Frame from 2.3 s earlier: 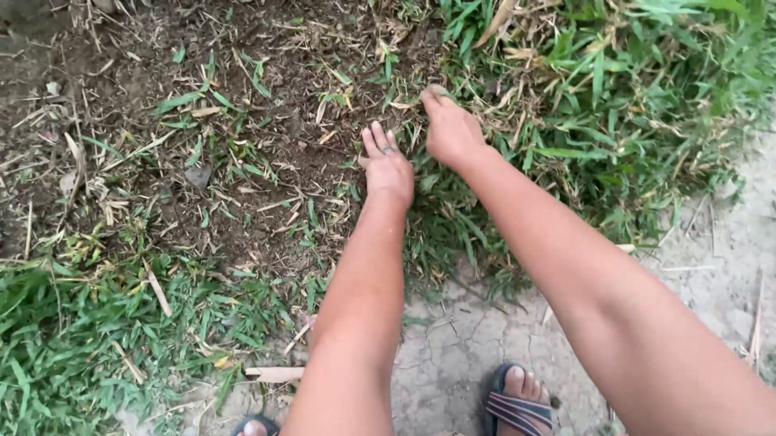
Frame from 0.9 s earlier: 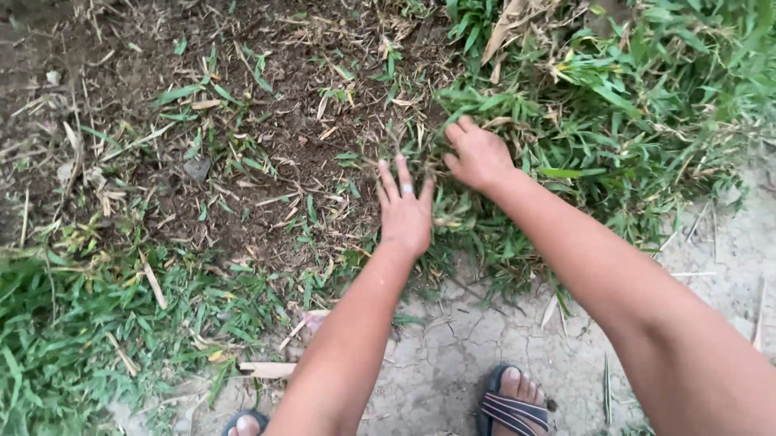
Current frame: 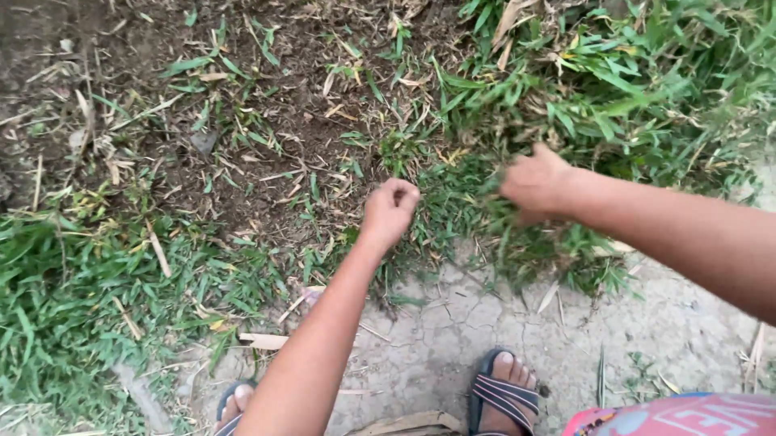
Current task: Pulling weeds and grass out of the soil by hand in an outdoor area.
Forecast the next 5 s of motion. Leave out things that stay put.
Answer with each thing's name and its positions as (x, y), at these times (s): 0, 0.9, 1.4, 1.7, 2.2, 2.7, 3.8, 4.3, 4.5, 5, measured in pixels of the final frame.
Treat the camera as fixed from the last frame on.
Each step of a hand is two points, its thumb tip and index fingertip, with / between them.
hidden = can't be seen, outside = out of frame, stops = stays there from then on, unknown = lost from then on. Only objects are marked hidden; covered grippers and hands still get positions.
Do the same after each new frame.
clump of long green grass: (527, 224) (544, 244) hidden hidden hidden hidden hidden hidden hidden hidden
small tuft of grass with dry roots: hidden hidden (456, 165) (450, 168) (433, 185) (430, 182) (391, 231) (299, 222) (248, 210) (236, 236)
left hand: (415, 186)/(416, 194) (438, 179)/(437, 165) (440, 178)/(438, 178) (438, 208)/(435, 212) (431, 242)/(419, 245) (414, 160)/(402, 175) (382, 245)/(377, 243) (262, 248)/(260, 226) (168, 231)/(170, 229) (173, 223)/(175, 223)
right hand: (521, 230)/(523, 195) (479, 188)/(462, 180) (459, 166)/(464, 167) (448, 170)/(464, 176) (433, 187)/(451, 194) (425, 185)/(437, 196) (407, 239)/(379, 229) (309, 232)/(315, 222) (249, 220)/(267, 210) (254, 245)/(250, 236)

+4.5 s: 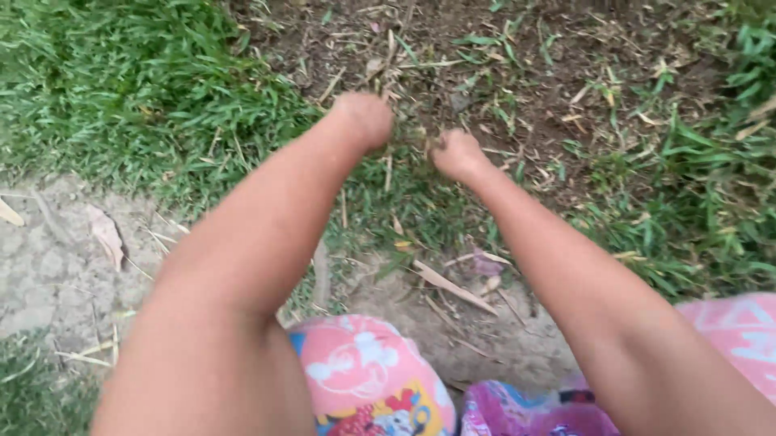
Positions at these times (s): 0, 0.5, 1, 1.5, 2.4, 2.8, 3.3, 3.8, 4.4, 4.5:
small tuft of grass with dry roots: (429, 144) (398, 165) (368, 147) hidden hidden hidden hidden hidden hidden hidden
small tuft of green grass: hidden (227, 27) (227, 27) (227, 27) (227, 27) (223, 30) (218, 59) (272, 37) (280, 10) (249, 6)
left hand: (380, 128)/(376, 130) (362, 135)/(361, 136) (328, 118)/(326, 116) (276, 75)/(276, 82) (270, 90)/(270, 94) (236, 68)/(228, 49) (243, 80)/(242, 86) (299, 70)/(298, 66) (292, 37)/(289, 36) (269, 31)/(256, 30)
right hand: (428, 151)/(440, 152) (407, 179)/(408, 171) (386, 156)/(379, 146) (330, 151)/(358, 69) (328, 148)/(355, 67) stops

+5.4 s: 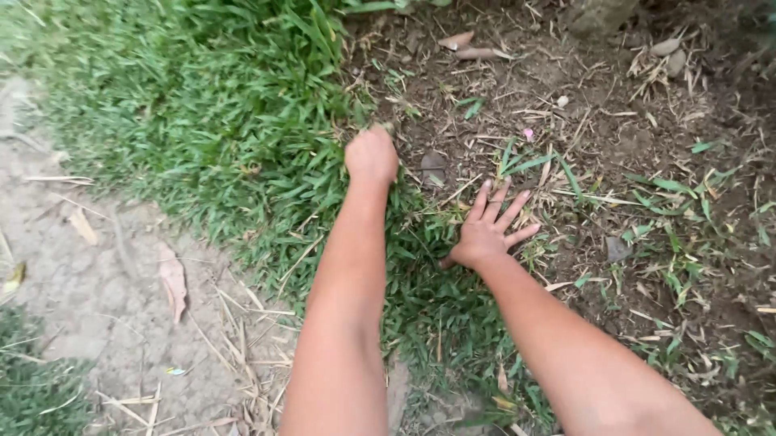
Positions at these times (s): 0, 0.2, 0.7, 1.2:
small tuft of green grass: (381, 128) (412, 151) (402, 112) hidden
left hand: (380, 144)/(377, 143) (397, 156)/(394, 155) (407, 122)/(395, 126) (374, 109)/(359, 83)

